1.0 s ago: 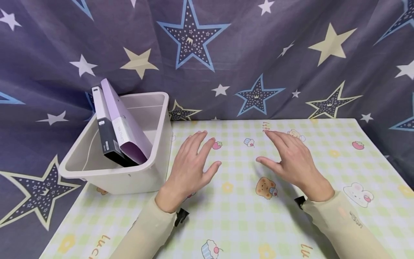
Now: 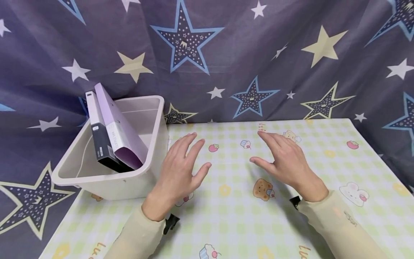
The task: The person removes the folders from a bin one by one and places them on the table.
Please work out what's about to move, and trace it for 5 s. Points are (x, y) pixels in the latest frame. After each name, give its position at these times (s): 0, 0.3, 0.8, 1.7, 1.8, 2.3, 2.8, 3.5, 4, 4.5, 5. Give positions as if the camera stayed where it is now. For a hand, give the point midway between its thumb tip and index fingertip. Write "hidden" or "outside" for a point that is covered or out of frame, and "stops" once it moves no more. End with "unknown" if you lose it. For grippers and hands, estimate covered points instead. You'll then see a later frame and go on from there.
left hand: (201, 152) (197, 153) (185, 152) (159, 152) (152, 151) (119, 146) (96, 143) (77, 155) (82, 159) (76, 161) (74, 161)
right hand: (249, 145) (246, 146) (243, 144) (239, 143) (239, 143) (238, 143) (238, 143) stops

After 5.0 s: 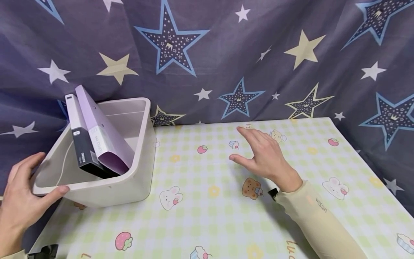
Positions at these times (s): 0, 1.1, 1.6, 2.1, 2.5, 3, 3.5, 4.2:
white plastic bin: (98, 155) (97, 156) (97, 156) (100, 153) (107, 152) stops
left hand: (54, 168) (47, 175) (49, 176) (54, 171) (61, 169) stops
right hand: (229, 142) (226, 144) (227, 144) (226, 144) (227, 146) (226, 146) (224, 143) (208, 137)

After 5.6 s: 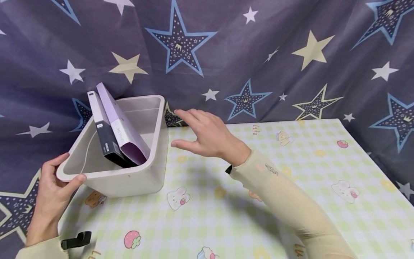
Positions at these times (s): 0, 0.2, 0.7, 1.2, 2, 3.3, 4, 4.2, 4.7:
purple folder: (124, 126) (124, 126) (124, 126) (124, 126) (112, 120) (121, 116) (128, 110) (131, 112) (137, 116)
right hand: (169, 128) (161, 126) (131, 126) (112, 121) (97, 128) (121, 125) (127, 114) (131, 113) (139, 116)

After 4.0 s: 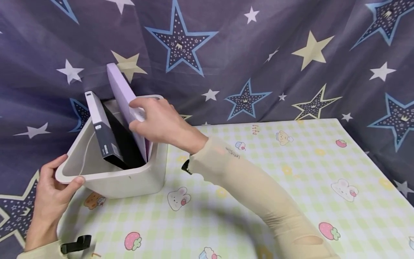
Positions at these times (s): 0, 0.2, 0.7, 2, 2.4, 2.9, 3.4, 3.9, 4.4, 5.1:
purple folder: (130, 109) (133, 112) (138, 116) (145, 106) (154, 102) (158, 107) (161, 104) (168, 101) (178, 99) (196, 98)
right hand: (127, 114) (132, 113) (139, 116) (155, 100) (167, 98) (176, 101) (181, 102) (196, 105) (213, 109) (234, 111)

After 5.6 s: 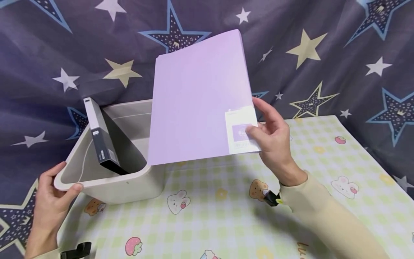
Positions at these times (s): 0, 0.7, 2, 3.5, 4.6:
purple folder: (202, 101) (225, 111) (251, 127) (277, 144) (292, 142)
right hand: (245, 115) (269, 125) (293, 137) (316, 151) (330, 147)

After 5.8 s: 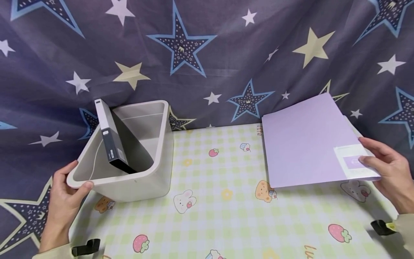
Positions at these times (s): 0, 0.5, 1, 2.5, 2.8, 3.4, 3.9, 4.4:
purple folder: (312, 144) (321, 147) (325, 148) (328, 152) stops
right hand: (352, 149) (360, 150) (366, 150) (362, 155) (356, 155) (359, 158) (359, 159) (358, 162)

